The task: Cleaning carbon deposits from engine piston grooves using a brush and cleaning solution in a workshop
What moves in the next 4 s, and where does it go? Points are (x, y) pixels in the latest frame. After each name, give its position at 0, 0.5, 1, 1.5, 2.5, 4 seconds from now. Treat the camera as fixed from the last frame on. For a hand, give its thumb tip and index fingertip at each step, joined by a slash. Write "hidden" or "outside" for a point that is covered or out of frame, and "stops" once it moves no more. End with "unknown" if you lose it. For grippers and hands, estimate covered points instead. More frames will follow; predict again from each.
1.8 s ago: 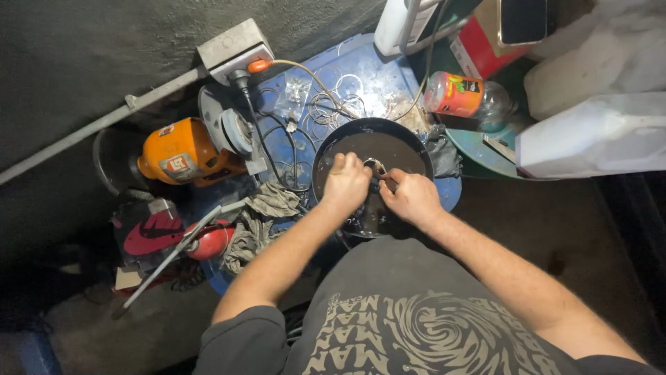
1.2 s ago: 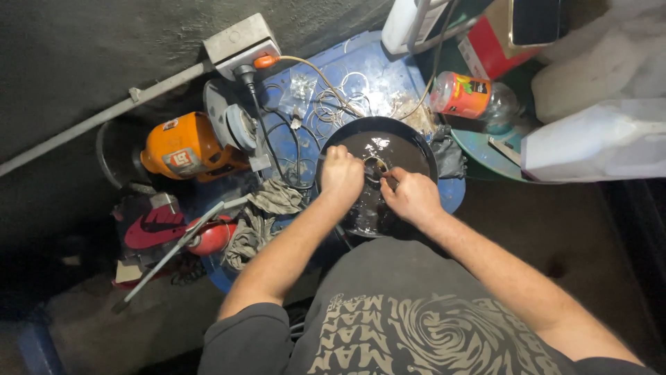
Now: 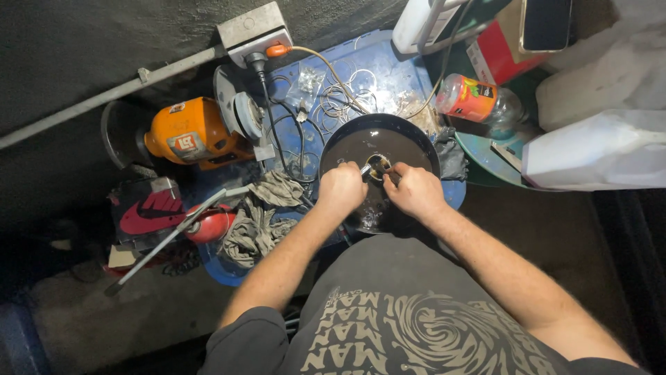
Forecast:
left hand: (354, 177)/(352, 180) (358, 180)/(365, 173) (363, 168)/(360, 175) (369, 168)/(364, 173) (367, 170)/(364, 176) (366, 184)/(363, 190)

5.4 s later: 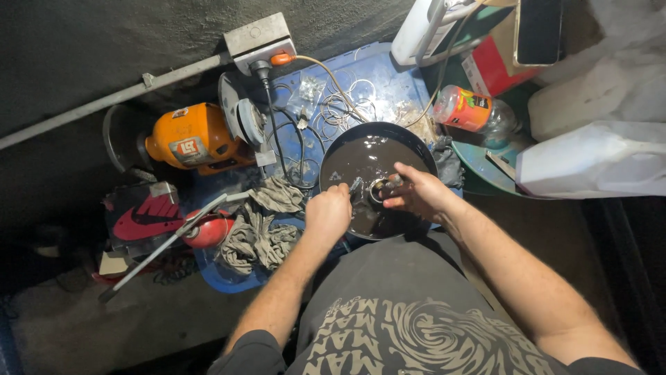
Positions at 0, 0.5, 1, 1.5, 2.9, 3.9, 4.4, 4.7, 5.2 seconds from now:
metal piston with connecting rod: (386, 189) (390, 182) (388, 184) (378, 193) (382, 193) (390, 183) (409, 195) (418, 196) (426, 199)
thin dark cleaning brush: (354, 187) (349, 189) (363, 193) (357, 193) (338, 184) (369, 178) (385, 174) hidden hidden
left hand: (347, 199)/(342, 199) (345, 201)/(340, 200) (352, 192)/(355, 192) (341, 200)/(341, 209) (323, 199)/(322, 202) (342, 190)/(343, 189) (382, 177)/(367, 179) (407, 179)/(395, 184) (425, 182)/(410, 187)
right hand: (397, 163)/(389, 178) (421, 146)/(407, 170) (413, 161)/(430, 162) (385, 209)/(403, 211) (392, 213)/(384, 186) (424, 194)/(403, 176) (420, 213)/(405, 190) (407, 207)/(407, 197) (411, 208)/(412, 208)

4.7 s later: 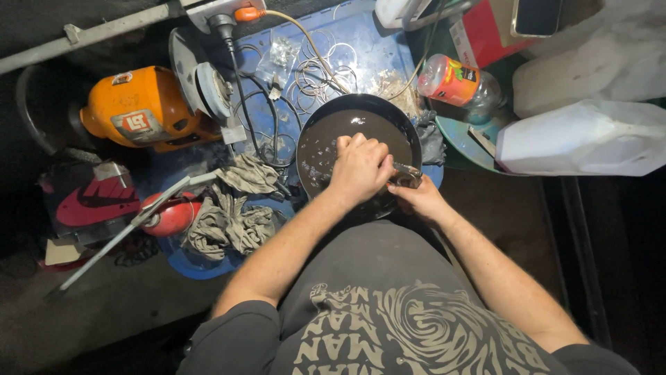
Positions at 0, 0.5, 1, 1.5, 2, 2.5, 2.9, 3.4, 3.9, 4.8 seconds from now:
metal piston with connecting rod: (402, 176) (409, 179) (407, 178) (410, 178) (375, 181) (377, 172) (384, 175) (385, 191) (403, 161) (381, 161)
left hand: (393, 160)/(380, 165) (412, 164)/(394, 168) (408, 156)/(393, 162) (412, 161)/(397, 166) (351, 138)/(338, 147) (357, 183)/(349, 151) (371, 199)/(364, 155) (378, 207)/(389, 161) (311, 207)/(302, 209) (276, 211)/(284, 203)
right hand: (390, 188)/(390, 177) (393, 189)/(395, 188) (393, 188)/(398, 191) (391, 190)/(395, 193) (390, 184)/(390, 178) (407, 177)/(396, 166) (462, 162)/(401, 168) (398, 181)/(378, 180) (393, 152)/(398, 177) (369, 166)/(373, 160)

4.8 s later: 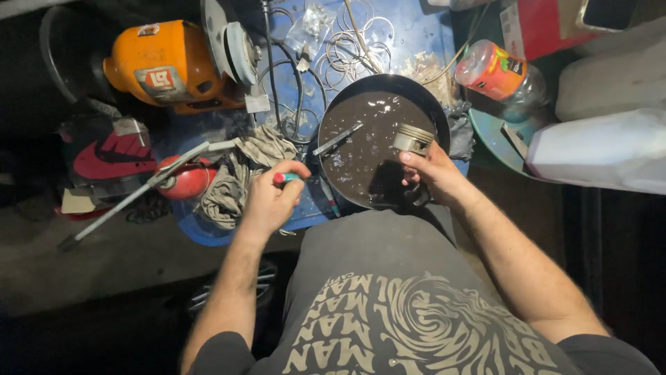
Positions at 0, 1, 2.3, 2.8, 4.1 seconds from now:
metal piston with connecting rod: (413, 149) (404, 158) (387, 156) (391, 150) (400, 154)
small screwdriver with teal and red handle: (286, 179) (377, 162) (370, 161) (370, 152) (384, 168)
left hand: (299, 188)/(308, 181) (365, 173)/(369, 161) (367, 169)/(360, 165) (360, 162)/(361, 153) (376, 182)/(373, 169)
right hand: (400, 153)/(404, 148) (376, 169)/(396, 150) (360, 167)/(389, 158) (371, 158)/(390, 145) (387, 161)/(396, 148)

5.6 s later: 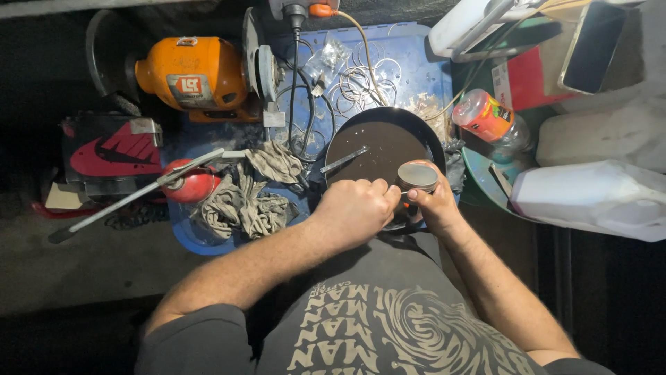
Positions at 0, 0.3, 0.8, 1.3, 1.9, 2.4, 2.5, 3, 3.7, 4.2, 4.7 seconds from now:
metal piston with connecting rod: (416, 180) (421, 184) (419, 180) (421, 180) (427, 182) (425, 185) (425, 184) (425, 176) (429, 181) (439, 179) (451, 186)
small screwdriver with teal and red handle: (401, 193) (399, 194) (398, 187) (405, 195) (403, 192) (402, 189) (401, 189) (409, 188) (405, 191) (396, 179) (404, 182)
left hand: (390, 199)/(390, 191) (384, 203)/(385, 195) (387, 200)/(384, 188) (392, 205)/(396, 191) (387, 204)/(392, 191) (392, 198)/(393, 186) (395, 198)/(389, 187) (398, 202)/(399, 190) (389, 204)/(395, 191) (381, 189)/(387, 177) (378, 190)/(393, 180)
right hand: (405, 195)/(409, 166) (406, 192)/(414, 172) (411, 194)/(419, 162) (410, 197)/(412, 158) (406, 194)/(421, 160) (411, 205)/(422, 158) (413, 199)/(421, 159) (415, 191)/(419, 153) (406, 195)/(426, 160) (427, 194)/(444, 156) (463, 201)/(456, 160)

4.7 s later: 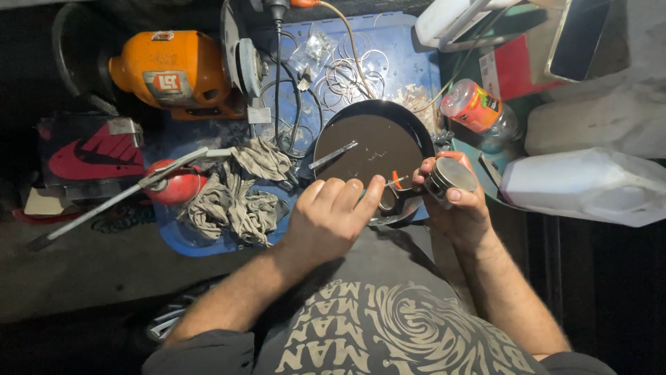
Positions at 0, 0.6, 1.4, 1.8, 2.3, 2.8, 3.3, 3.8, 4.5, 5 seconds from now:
metal piston with connecting rod: (439, 183) (448, 185) (425, 178) (422, 174) (423, 178) (424, 177) (393, 174) (359, 186) (362, 168) (361, 164)
small screwdriver with teal and red handle: (390, 182) (403, 175) (418, 168) (410, 168) (405, 171) (412, 173) (379, 173) (367, 171) (354, 169) (354, 167)
left hand: (363, 192)/(378, 181) (359, 188)/(356, 191) (410, 166)/(407, 165) (401, 171)/(394, 167) (398, 173)/(389, 170) (402, 171)/(394, 174) (369, 179)/(367, 178) (341, 181)/(339, 188) (339, 185)/(345, 175) (345, 184)/(349, 170)
right hand: (451, 198)/(443, 156) (492, 168)/(453, 151) (453, 173)/(431, 150) (439, 171)/(432, 143) (417, 189)/(434, 144) (410, 191)/(432, 145) (385, 193)/(395, 157) (361, 184)/(371, 178) (362, 177)/(377, 161) (361, 181)/(377, 161)

